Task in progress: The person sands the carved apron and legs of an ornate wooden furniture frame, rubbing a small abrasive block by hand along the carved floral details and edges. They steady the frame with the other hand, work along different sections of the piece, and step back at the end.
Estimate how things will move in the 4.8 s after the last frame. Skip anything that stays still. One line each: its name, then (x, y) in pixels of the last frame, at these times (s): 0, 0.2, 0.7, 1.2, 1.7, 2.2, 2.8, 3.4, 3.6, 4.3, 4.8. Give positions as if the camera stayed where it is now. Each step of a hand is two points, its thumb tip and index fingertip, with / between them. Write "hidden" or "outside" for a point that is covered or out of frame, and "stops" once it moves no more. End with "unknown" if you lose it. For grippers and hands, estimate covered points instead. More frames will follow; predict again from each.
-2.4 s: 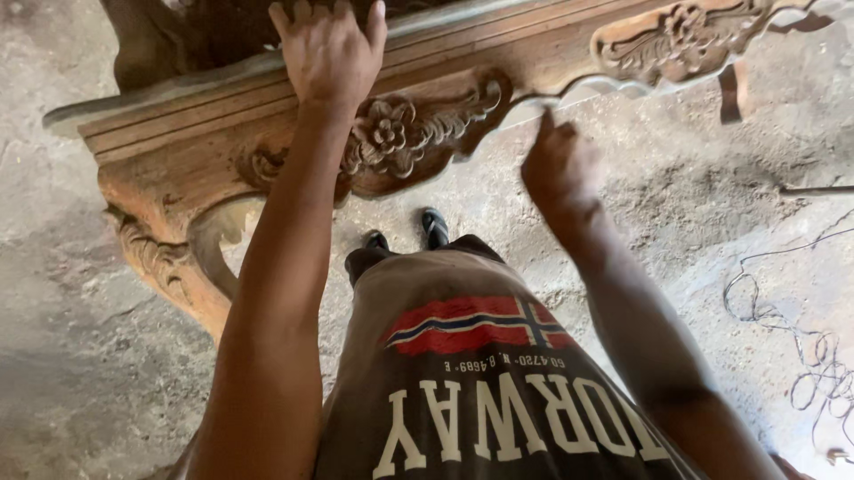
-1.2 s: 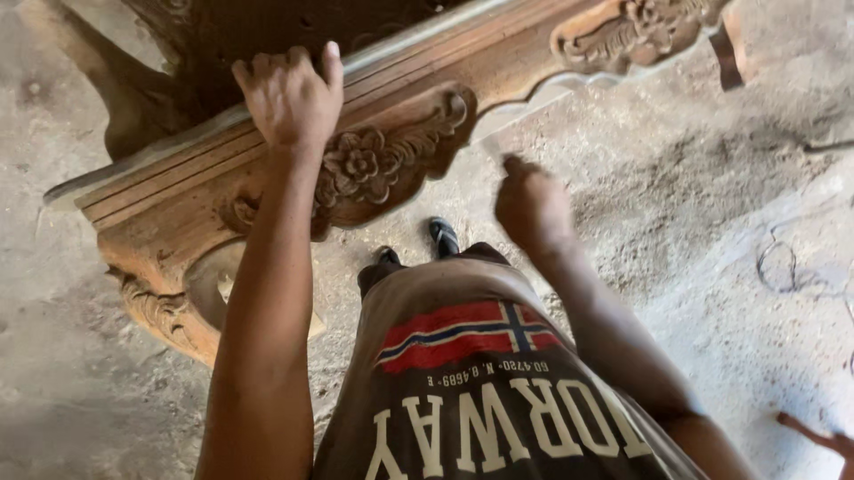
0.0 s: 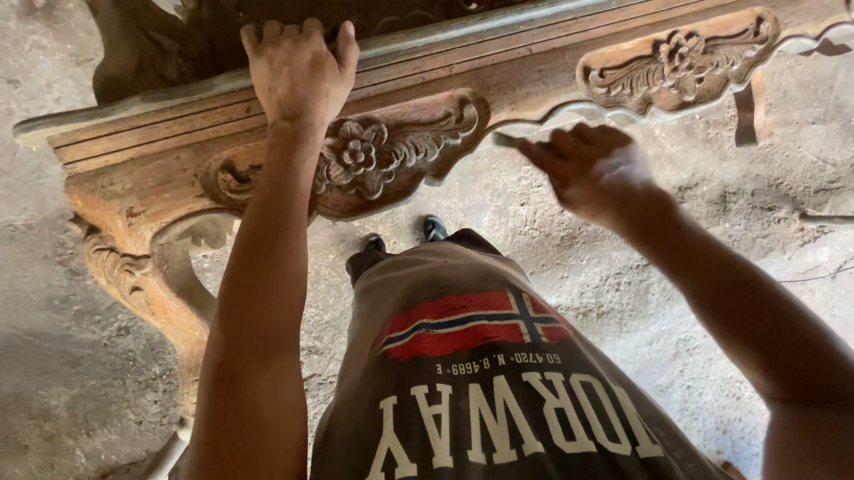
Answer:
small wooden-handled scraping knife: (523, 147) (545, 132) (523, 135) (550, 128) (585, 130) (634, 110) (612, 71) (609, 84) (599, 89) (603, 93) (598, 86)
left hand: (344, 21)/(315, 46) (346, 24)/(316, 48) (348, 17)/(320, 44) (351, 10)/(321, 34) (338, 19)/(310, 44) (330, 25)/(304, 55) (325, 23)/(299, 51) (325, 24)/(300, 59) (327, 23)/(301, 57) (330, 19)/(302, 48) (325, 27)/(299, 56)
right hand: (557, 162)/(526, 133) (563, 151)/(532, 127) (552, 154)/(529, 127) (562, 152)/(548, 126) (572, 141)/(563, 116) (630, 136)/(633, 114) (631, 93)/(624, 83) (619, 97)/(601, 93) (620, 101)/(599, 91) (622, 93)/(611, 104) (619, 95)/(603, 91)

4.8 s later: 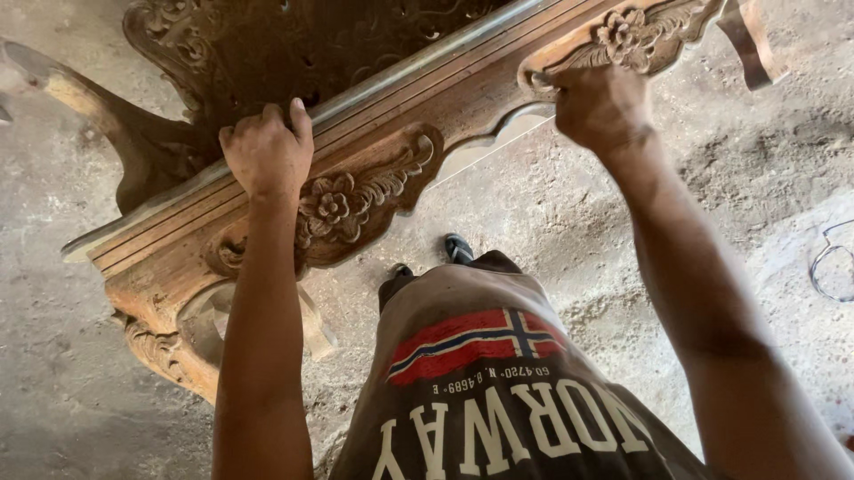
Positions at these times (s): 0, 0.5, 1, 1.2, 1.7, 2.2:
small wooden-handled scraping knife: (552, 81) (682, 3) (640, 170) (656, 160) (612, 118) (652, 137)
left hand: (292, 101)/(279, 130) (292, 98)/(276, 122) (302, 100)/(264, 74) (467, 113)/(449, 68) (568, 146)/(571, 101) (594, 162)/(597, 136)
right hand: (574, 84)/(560, 84) (679, 36)/(675, 26) (645, 177)/(655, 156) (646, 179)/(660, 160) (614, 143)/(612, 130) (630, 145)/(631, 115)

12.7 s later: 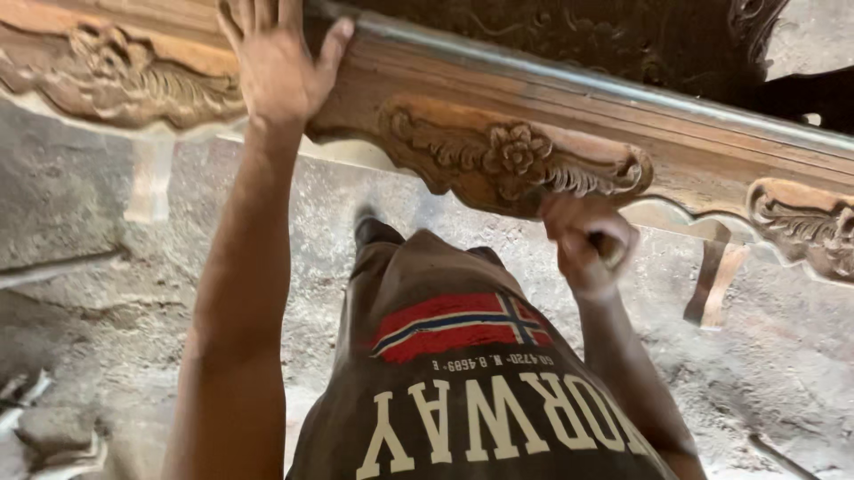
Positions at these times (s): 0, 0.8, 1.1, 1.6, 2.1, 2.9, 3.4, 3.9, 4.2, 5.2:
small wooden-handled scraping knife: (576, 227) (551, 254) (558, 249) (569, 209) (619, 229) (599, 207) (630, 225) (596, 153) (534, 166) (676, 189)
right hand: (578, 215)/(580, 226) (550, 237)/(553, 242) (545, 248)/(555, 258) (565, 219)/(566, 233) (598, 214)/(598, 235) (598, 212)/(596, 228) (606, 206)/(618, 201) (603, 171)/(621, 164) (559, 166)/(563, 169) (665, 182)/(666, 197)

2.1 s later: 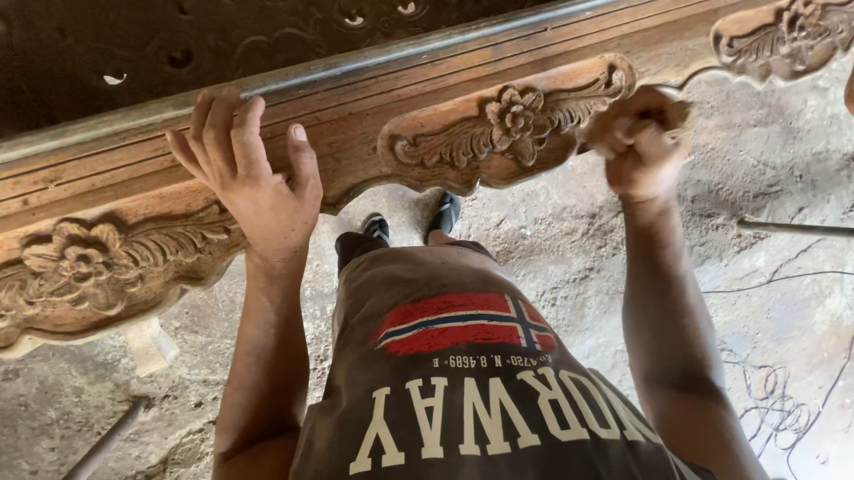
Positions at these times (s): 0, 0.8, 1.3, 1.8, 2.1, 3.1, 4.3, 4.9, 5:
small wooden-handled scraping knife: (632, 129) (599, 118) (631, 119) (557, 68) (509, 109) (633, 61) (608, 67) (703, 55) (696, 61)
right hand: (607, 125)/(615, 143) (600, 123)/(606, 137) (599, 113)/(611, 103) (572, 81)/(586, 66) (532, 97)/(535, 98) (622, 60)/(625, 72) (600, 46)/(601, 45) (621, 63)/(626, 75) (630, 61)/(636, 68)

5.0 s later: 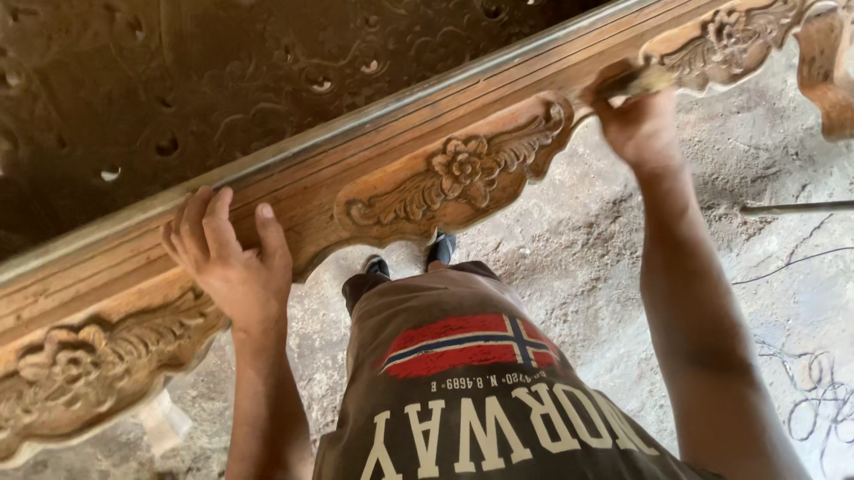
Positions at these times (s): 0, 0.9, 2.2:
small wooden-handled scraping knife: (630, 84) (648, 111) (585, 67)
left hand: (256, 204)/(226, 191) (307, 212)/(293, 201) (389, 116)/(327, 126)
right hand: (570, 92)/(577, 97) (618, 93)/(614, 98) (608, 8)/(611, 26)

